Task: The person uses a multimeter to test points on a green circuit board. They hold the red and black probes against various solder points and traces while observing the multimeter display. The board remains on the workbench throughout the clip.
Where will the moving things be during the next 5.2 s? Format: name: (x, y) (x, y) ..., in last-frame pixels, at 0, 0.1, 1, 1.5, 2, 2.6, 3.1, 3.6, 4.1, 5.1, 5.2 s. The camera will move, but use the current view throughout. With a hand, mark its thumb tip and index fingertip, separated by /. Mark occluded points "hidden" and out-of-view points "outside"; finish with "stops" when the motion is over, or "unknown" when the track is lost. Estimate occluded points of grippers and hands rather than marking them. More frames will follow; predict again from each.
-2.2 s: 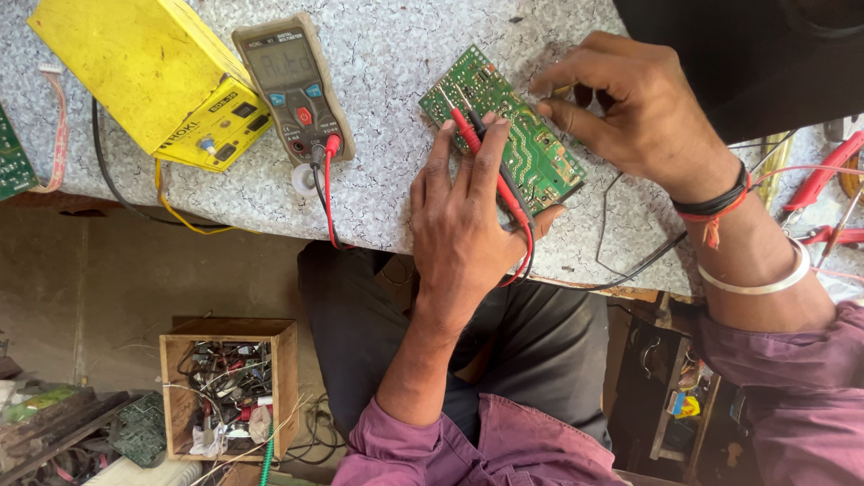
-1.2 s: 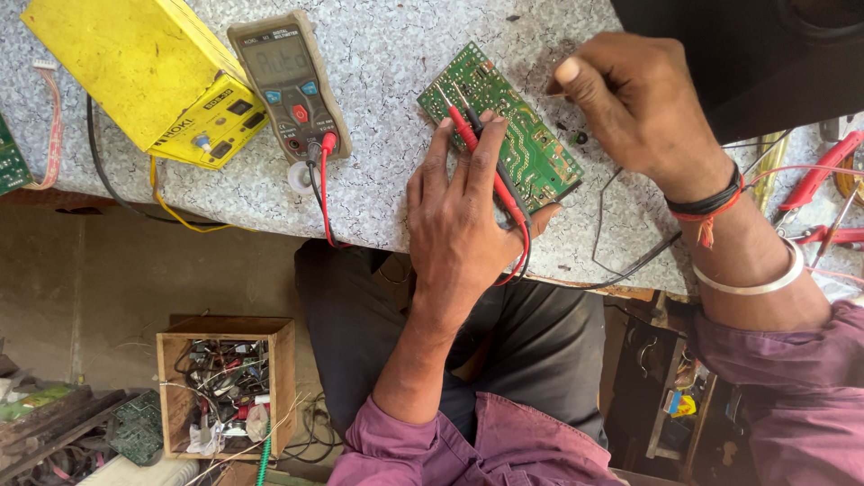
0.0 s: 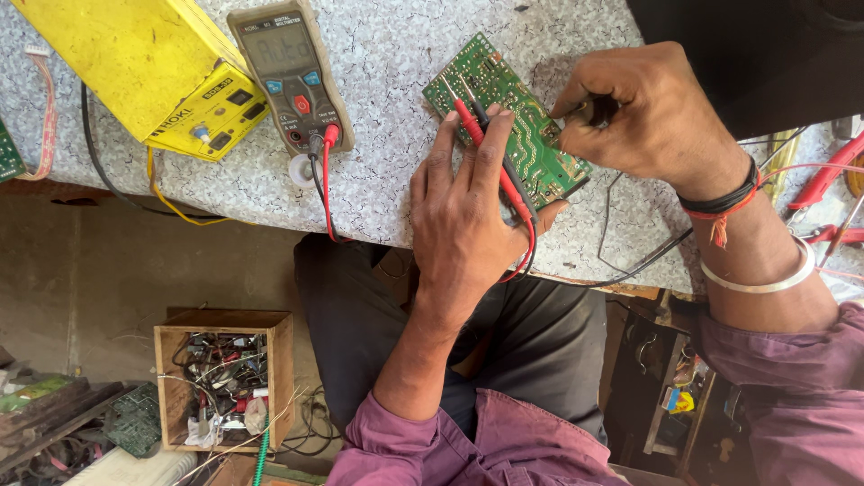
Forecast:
short yellow wire piece: hidden hidden hidden (560, 96) (570, 95) (580, 96) (577, 105) (578, 91) (575, 88) hidden hidden
left hand: (564, 207)/(503, 110) (564, 207)/(504, 109) (565, 207)/(507, 111) (564, 207)/(508, 111) (564, 208)/(509, 112) (563, 206)/(509, 111) (564, 206)/(508, 112) (565, 207)/(510, 113) (555, 210)/(516, 115) (539, 215)/(522, 122) (539, 214)/(523, 124)
right hand: (575, 118)/(574, 112) (575, 117)/(572, 112) (566, 128)/(559, 114) (551, 117)/(552, 97) (558, 118)/(563, 105) (568, 118)/(574, 107) (569, 122)/(574, 114) (563, 112)/(571, 101) (555, 106)/(565, 96) (548, 113)/(560, 99) (548, 119)/(559, 105)

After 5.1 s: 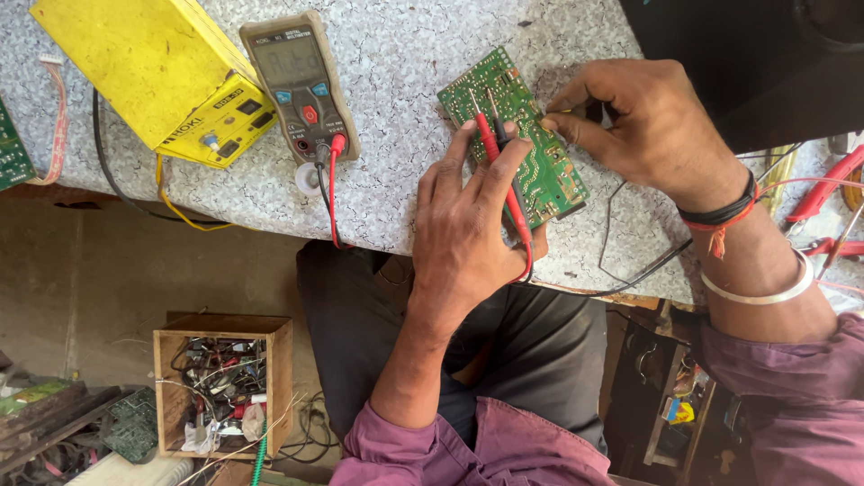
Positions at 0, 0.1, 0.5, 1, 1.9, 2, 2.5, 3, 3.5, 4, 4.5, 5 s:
right hand: (550, 125)/(561, 111) (550, 131)/(561, 117) (544, 155)/(556, 144) (563, 154)/(577, 142) (558, 119)/(567, 107) (559, 116)/(566, 105) (559, 119)/(565, 102) (563, 117)/(571, 106) (561, 121)/(550, 88) (556, 122)/(549, 99) (561, 124)/(554, 99) (566, 125)/(564, 98)

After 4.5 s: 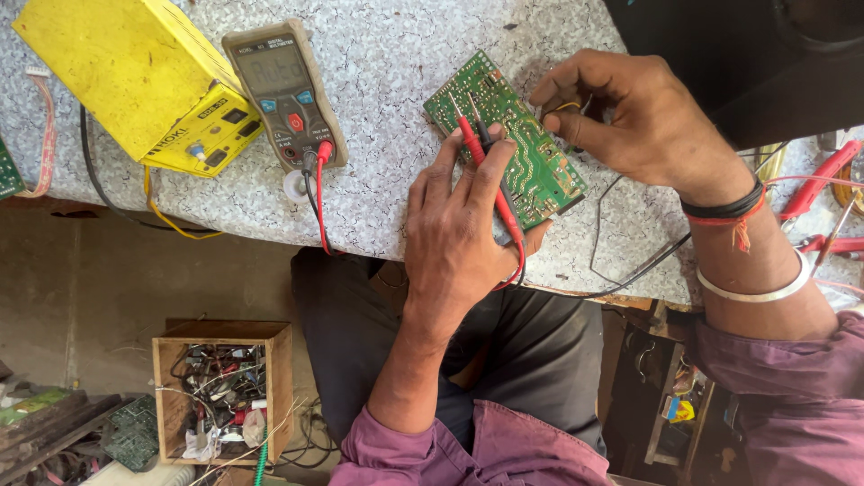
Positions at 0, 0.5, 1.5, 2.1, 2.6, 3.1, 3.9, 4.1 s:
right hand: (551, 126)/(542, 101) (556, 127)/(553, 100) (548, 121)/(563, 86) (552, 106)/(553, 65) (558, 110)/(549, 54) (547, 107)/(565, 117) (546, 116)/(551, 117) (544, 112)/(545, 106)

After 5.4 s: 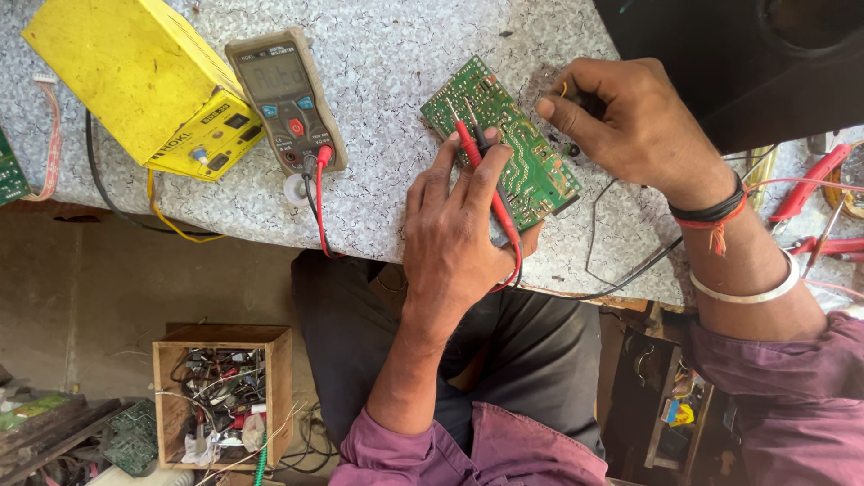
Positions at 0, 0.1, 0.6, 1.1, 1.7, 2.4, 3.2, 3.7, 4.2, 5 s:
green circuit board: (501, 144) (502, 144) (501, 144) (500, 145) (477, 154) (486, 162) (501, 147) stops
red multimeter probe: (486, 178) (486, 178) (486, 178) (486, 180) (454, 187) (469, 196) (485, 180) stops
black multimeter probe: (495, 180) (495, 179) (496, 180) (495, 181) (467, 192) (480, 191) (495, 180) stops
left hand: (538, 224)/(504, 141) (538, 223)/(504, 142) (540, 224)/(506, 142) (536, 223)/(502, 141) (507, 227)/(479, 149) (519, 230)/(493, 151) (537, 223)/(503, 143) (539, 223)/(505, 140) (538, 224)/(504, 140) (538, 231)/(507, 141)
right hand: (543, 107)/(559, 113) (542, 107)/(563, 115) (542, 101)/(572, 116) (555, 88)/(557, 52) (507, 131)/(522, 121) (540, 91)/(545, 79) (543, 126)/(541, 118) (540, 118)/(544, 107) (553, 80)/(546, 83) (529, 123)/(536, 111)

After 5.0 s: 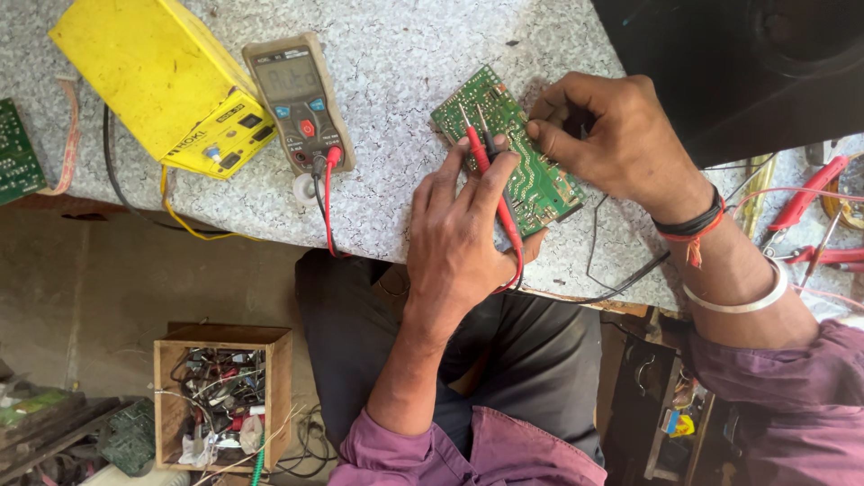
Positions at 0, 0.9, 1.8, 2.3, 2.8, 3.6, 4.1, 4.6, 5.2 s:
black multimeter probe: (502, 186) (501, 187) (501, 187) (504, 187) (505, 186) (507, 185) (506, 171) (504, 162) (498, 181)
left hand: (539, 236)/(511, 147) (541, 234)/(511, 152) (541, 235)/(512, 151) (542, 235)/(513, 150) (543, 238)/(515, 149) (540, 237)/(515, 150) (542, 218)/(510, 131) (541, 213)/(508, 130) (533, 218)/(502, 137)
right hand: (532, 130)/(539, 118) (551, 143)/(548, 138) (559, 150)/(571, 145) (559, 142)/(569, 138) (547, 134)/(554, 123) (538, 139)/(542, 121) (541, 136)/(530, 104) (540, 140)/(534, 108) (529, 148)/(517, 135)

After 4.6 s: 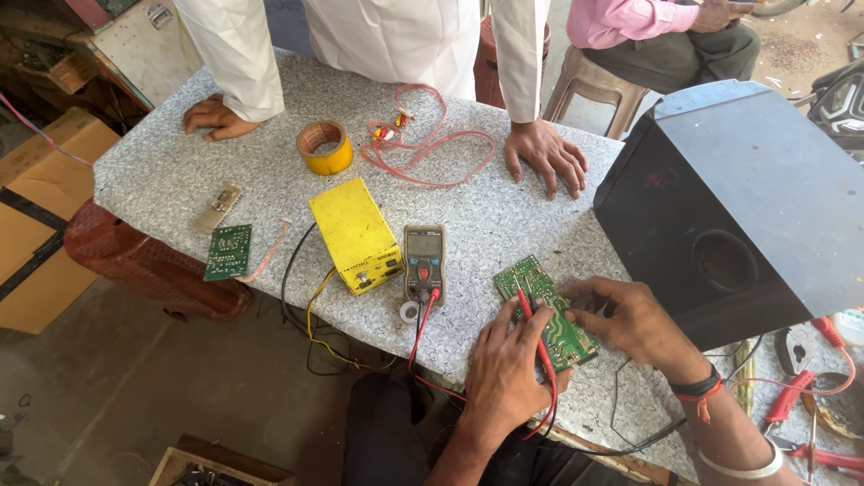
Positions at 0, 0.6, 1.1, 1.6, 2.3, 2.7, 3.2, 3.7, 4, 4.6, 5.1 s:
red multimeter probe: (535, 331) (528, 342) (520, 332) (583, 284) (556, 237) (518, 224) (495, 221) (491, 226) (499, 220) (521, 224) (519, 233)
black multimeter probe: (541, 327) (535, 340) (529, 332) (593, 283) (569, 282) (589, 275) (629, 280) (616, 283) (611, 272) (594, 274) (611, 269)
left hand: (569, 375)/(547, 303) (562, 379)/(542, 308) (563, 376)/(533, 305) (621, 298)/(601, 260) (579, 255)/(576, 231) (543, 232)/(535, 224) (487, 202)/(509, 224) (486, 203)/(501, 225) (526, 227)/(519, 207) (548, 234)/(546, 234) (548, 247)/(547, 242)
right hand: (570, 318)/(567, 295) (561, 320)/(553, 308) (559, 315)/(566, 297) (597, 290)/(593, 236) (587, 278)/(592, 256) (582, 285)/(596, 260) (583, 271)/(570, 260) (573, 281)/(564, 280) (570, 261)/(559, 261) (561, 271)/(559, 264) (570, 258)/(566, 252)

